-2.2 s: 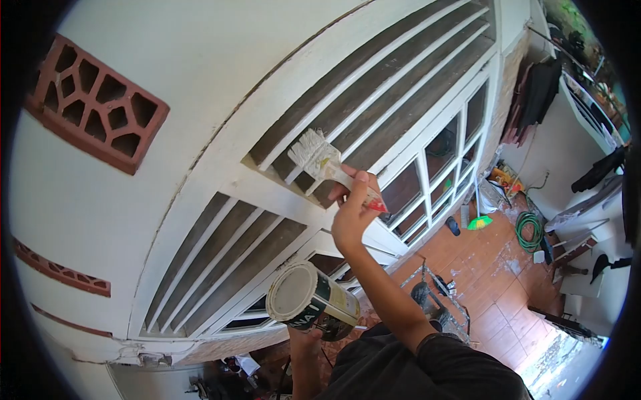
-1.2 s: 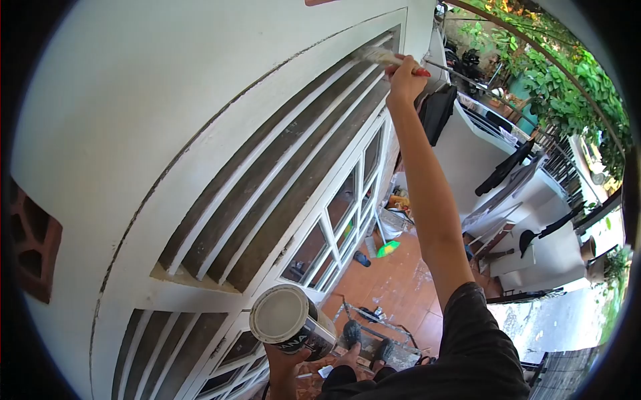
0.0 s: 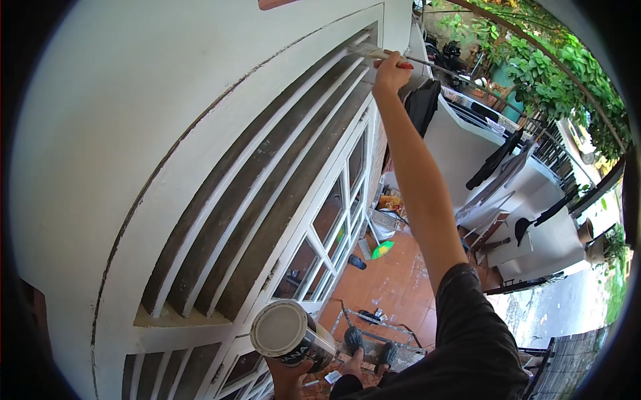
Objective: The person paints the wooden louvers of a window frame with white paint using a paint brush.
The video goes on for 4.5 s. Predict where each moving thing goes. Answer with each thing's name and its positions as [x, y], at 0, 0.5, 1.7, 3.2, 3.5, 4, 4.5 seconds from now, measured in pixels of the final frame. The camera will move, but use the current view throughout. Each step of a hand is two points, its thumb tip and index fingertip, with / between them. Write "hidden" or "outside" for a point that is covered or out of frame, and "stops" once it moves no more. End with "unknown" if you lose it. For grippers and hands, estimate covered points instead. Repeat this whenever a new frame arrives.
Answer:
paint brush with red-tipped handle: [378, 55] [360, 74] [385, 49] [389, 44] [385, 39] [386, 50] [385, 47]
open can of white paint: [292, 336] [301, 307] [292, 314] [299, 312] [296, 312] [294, 313] [290, 320]
left hand: [312, 361]/[276, 328] [322, 337]/[282, 299] [310, 335]/[276, 304] [318, 333]/[284, 301] [313, 330]/[283, 301] [309, 329]/[282, 302] [303, 330]/[279, 306]
right hand: [394, 51]/[382, 52] [374, 65]/[360, 69] [402, 48]/[390, 48] [400, 39]/[392, 41] [395, 36]/[390, 41] [403, 55]/[393, 49] [398, 47]/[389, 44]

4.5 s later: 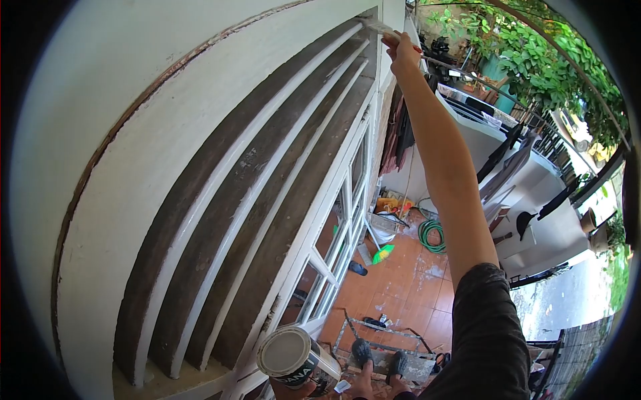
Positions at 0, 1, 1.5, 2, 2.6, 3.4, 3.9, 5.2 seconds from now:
paint brush with red-tipped handle: [389, 34] [389, 42] [349, 68] [407, 283] [437, 323] [448, 278] [417, 320] [494, 304]
open can of white paint: [298, 362] [302, 363] [302, 365] [291, 368] [383, 360] [377, 361] [331, 334] [400, 367]
left hand: [315, 374]/[283, 346] [314, 372]/[287, 346] [314, 377]/[289, 352] [277, 383]/[275, 372] [400, 383]/[369, 358] [406, 382]/[362, 353] [373, 358]/[307, 325] [422, 387]/[375, 357]
right hand: [404, 34]/[393, 32] [410, 48]/[398, 44] [379, 83]/[365, 76] [427, 290]/[416, 285] [452, 328]/[445, 324] [472, 287]/[458, 284] [445, 323]/[429, 320] [531, 306]/[511, 302]

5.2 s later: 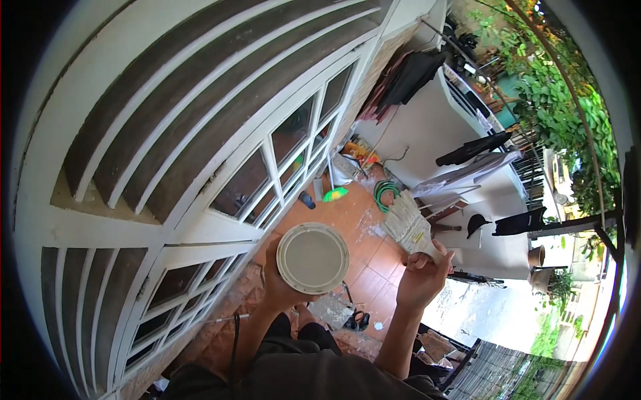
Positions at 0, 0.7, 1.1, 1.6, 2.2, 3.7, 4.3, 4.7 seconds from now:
paint brush with red-tipped handle: [417, 235] [463, 324] [469, 384] [453, 383] [449, 372] [458, 348] [445, 358] [422, 375]
open can of white paint: [311, 259] [384, 330] [425, 373] [421, 371] [432, 375] [463, 363] [456, 364] [436, 365]
left hand: [328, 292]/[291, 237] [365, 337]/[350, 286] [395, 368]/[392, 322] [392, 367]/[398, 323] [402, 372]/[409, 329] [421, 378]/[434, 329] [416, 374]/[439, 340] [402, 370]/[427, 348]
right hand: [454, 254]/[434, 241] [511, 326]/[495, 320] [493, 381]/[480, 375] [449, 385]/[451, 378] [440, 375]/[447, 371] [483, 339]/[475, 346] [456, 366]/[454, 361] [424, 383]/[429, 374]

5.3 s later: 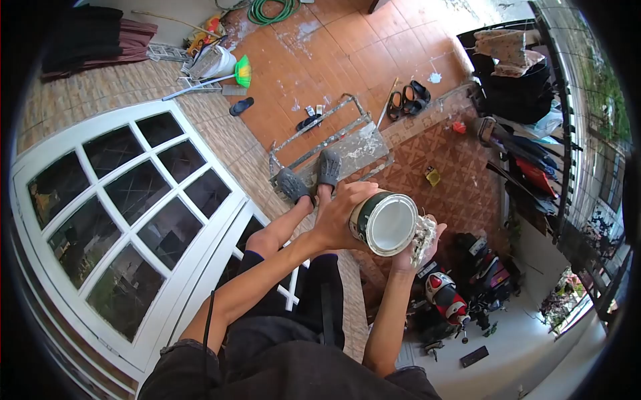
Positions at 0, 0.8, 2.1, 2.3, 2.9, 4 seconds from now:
paint brush with red-tipped handle: [424, 242] [386, 168] [358, 169] [304, 164] [96, 237] hidden
open can of white paint: [384, 223] [368, 161] [363, 160] stops
left hand: [378, 242]/[378, 189] [362, 168]/[365, 145] [193, 175]/[167, 154] [59, 287]/[42, 293] unknown
right hand: [447, 224]/[433, 227] [397, 164]/[389, 163] [375, 158]/[359, 156] [320, 140]/[299, 143] [89, 214]/[90, 234] unknown

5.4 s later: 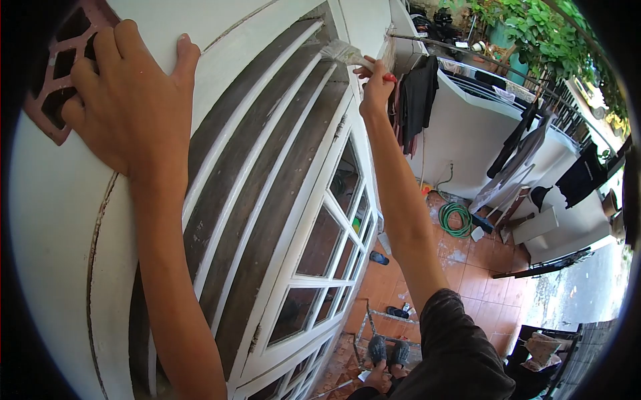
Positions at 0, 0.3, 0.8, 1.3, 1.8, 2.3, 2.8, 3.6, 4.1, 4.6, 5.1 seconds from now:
paint brush with red-tipped handle: [356, 60] [352, 56] [349, 57] [357, 70] [355, 73] [351, 95] [347, 102] [350, 75] [350, 80] [348, 71] [328, 96]
right hand: [378, 61]/[364, 58] [360, 47]/[354, 51] [357, 51]/[353, 53] [377, 68]/[359, 68] [377, 77]/[360, 74] [378, 97]/[360, 93] [373, 94]/[357, 98] [350, 76]/[351, 73] [360, 77]/[354, 78] [359, 67]/[347, 66] [358, 87]/[342, 84]

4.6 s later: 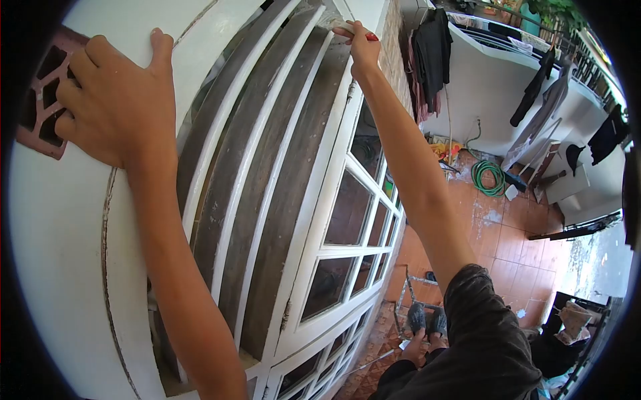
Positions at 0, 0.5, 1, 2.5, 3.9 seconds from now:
paint brush with red-tipped handle: [347, 29] [330, 57] [358, 22] [336, 54] [255, 205]
right hand: [357, 23]/[344, 25] [359, 43]/[342, 43] [383, 20]/[363, 20] [361, 44]/[342, 47] [291, 185]/[265, 190]

